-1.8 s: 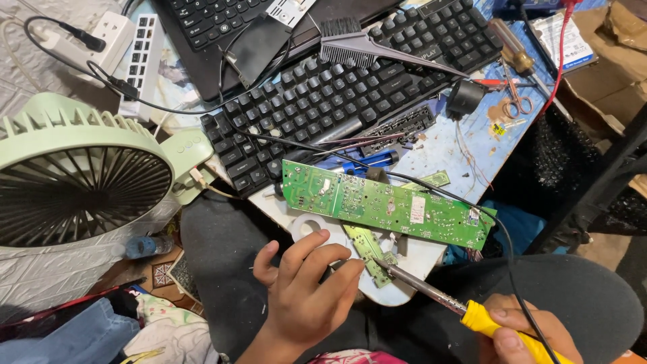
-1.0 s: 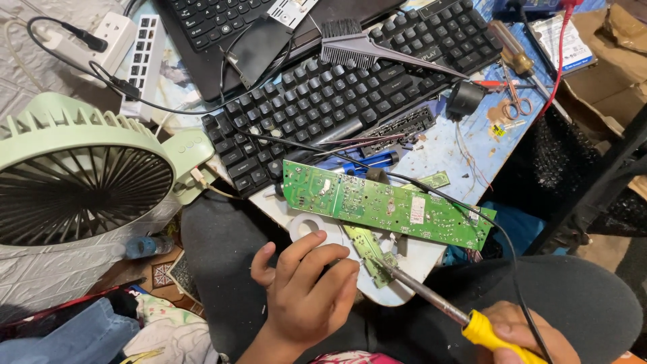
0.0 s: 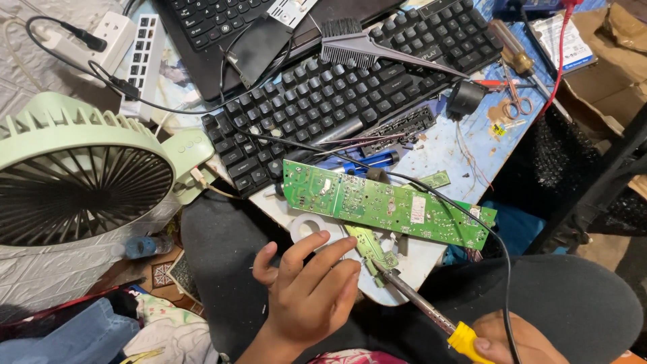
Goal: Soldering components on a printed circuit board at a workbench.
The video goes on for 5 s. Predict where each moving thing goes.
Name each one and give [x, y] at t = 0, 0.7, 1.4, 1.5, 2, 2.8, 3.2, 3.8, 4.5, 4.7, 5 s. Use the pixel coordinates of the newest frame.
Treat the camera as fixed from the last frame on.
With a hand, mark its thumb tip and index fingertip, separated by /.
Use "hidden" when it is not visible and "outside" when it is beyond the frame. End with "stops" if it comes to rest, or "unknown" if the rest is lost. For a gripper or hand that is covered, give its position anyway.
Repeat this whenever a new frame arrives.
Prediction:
yellow-handled soldering iron: [460, 338] [465, 344] [456, 341] [456, 342] [452, 345] [486, 320] [468, 302] [457, 297] stops
left hand: [353, 268]/[353, 274] [352, 272]/[354, 277] [353, 285]/[351, 285] [354, 285]/[352, 285] [354, 282]/[352, 284] [354, 278]/[352, 282] [351, 258]/[350, 261] [350, 250]/[353, 256] stops
right hand: [470, 356]/[469, 340] [477, 350]/[480, 360] [472, 349]/[471, 352] [476, 363]/[470, 346] [461, 350]/[465, 359] [515, 338]/[505, 313] [495, 312]/[489, 295] [483, 304]/[477, 292] stops

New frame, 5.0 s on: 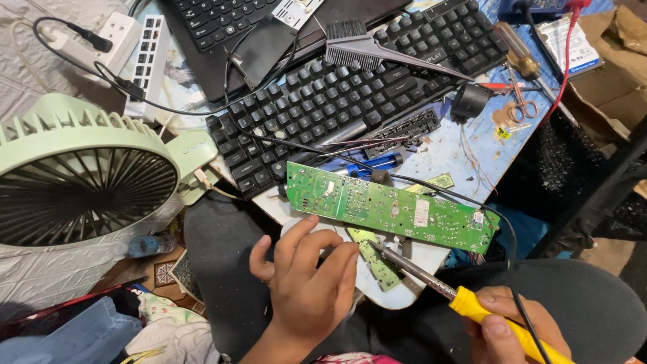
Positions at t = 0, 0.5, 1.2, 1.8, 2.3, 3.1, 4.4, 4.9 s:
yellow-handled soldering iron: [461, 299] [457, 298] [462, 300] [454, 300] [463, 304] [457, 305] [510, 293] [502, 303]
small green and brown button circuit board: [375, 259] [375, 259] [375, 259] [375, 259] [375, 259] [375, 259] [372, 256] [372, 274]
left hand: [352, 249]/[355, 255] [349, 247]/[355, 256] [344, 244]/[349, 253] [343, 249]/[353, 257] [346, 251]/[353, 261] [340, 252]/[355, 260] [410, 312]/[398, 289] [373, 322]/[384, 316]
right hand: [487, 310]/[481, 296] [484, 308]/[478, 296] [488, 315]/[483, 300] [479, 309]/[472, 297] [488, 315]/[479, 301] [481, 317]/[475, 301] [552, 293]/[529, 282] [547, 307]/[525, 298]

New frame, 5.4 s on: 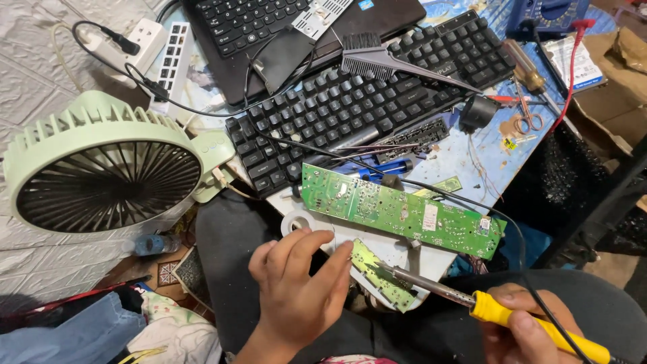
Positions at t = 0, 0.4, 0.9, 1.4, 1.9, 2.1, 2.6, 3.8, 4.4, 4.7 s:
yellow-handled soldering iron: [481, 305] [469, 300] [464, 299] [462, 299] [460, 300] [459, 301] [459, 303] [464, 301] [455, 298] [455, 299]
left hand: [352, 262]/[350, 249] [342, 265]/[352, 265] [346, 275]/[351, 277] [345, 277]/[349, 279] [346, 279]/[353, 278] [348, 276]/[353, 279] [347, 267]/[348, 285] [351, 271]/[352, 279] stops
right hand: [514, 305]/[502, 295] [502, 300]/[490, 293] [495, 299]/[485, 293] [493, 302]/[483, 294] [489, 303]/[480, 296] [487, 307]/[479, 296] [484, 311]/[479, 295] [491, 310]/[482, 295] [482, 307]/[473, 295] [482, 306]/[473, 296]

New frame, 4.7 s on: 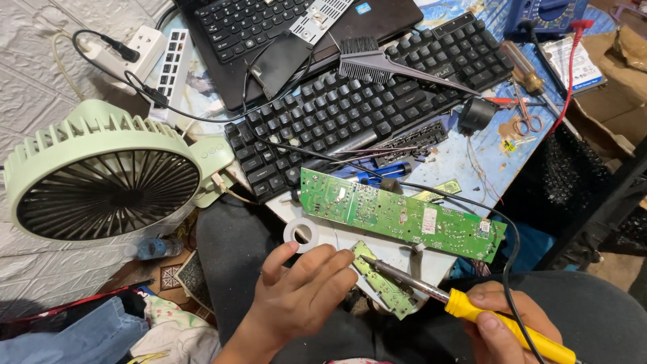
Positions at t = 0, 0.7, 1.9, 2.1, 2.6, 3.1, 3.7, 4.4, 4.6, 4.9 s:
right hand: [481, 309]/[473, 298] [488, 311]/[480, 300] [479, 310]/[471, 300] [479, 311]/[471, 299] [478, 313]/[470, 299] [492, 314]/[482, 300] [486, 314]/[477, 298] [486, 313]/[478, 299] [488, 313]/[479, 297] [495, 311]/[485, 298]

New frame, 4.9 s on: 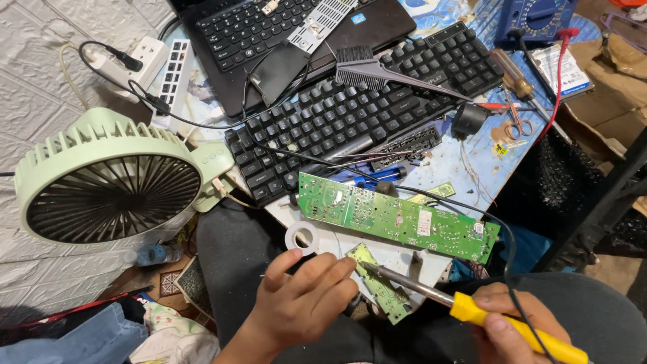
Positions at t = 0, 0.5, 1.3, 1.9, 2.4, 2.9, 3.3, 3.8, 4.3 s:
left hand: [350, 284]/[347, 289] [352, 267]/[353, 256] [360, 276]/[357, 252] [363, 278]/[356, 246] stops
right hand: [490, 310]/[480, 298] [487, 296]/[479, 293] [491, 297]/[480, 293] [489, 297]/[479, 291] [493, 298]/[483, 291] [492, 299]/[480, 292] [487, 294]/[478, 289] stops

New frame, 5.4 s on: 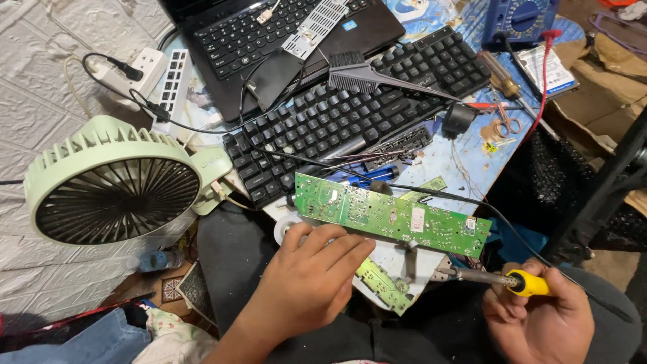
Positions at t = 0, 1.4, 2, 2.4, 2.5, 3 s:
yellow-handled soldering iron: [518, 282] [515, 275] [514, 274] [532, 280] [555, 293] outside
small green and brown button circuit board: [380, 282] [323, 250] [334, 231] [361, 253] [381, 258] [399, 274]
left hand: [354, 271]/[371, 244] [295, 273]/[329, 257] [309, 270]/[353, 252] [332, 282]/[340, 242] [346, 288]/[348, 243] [361, 282]/[373, 252]
right hand: [551, 269]/[526, 270] [544, 265]/[523, 270] [542, 263]/[521, 271] [572, 269]/[541, 268] [604, 275]/[569, 276] [631, 213]/[623, 191]

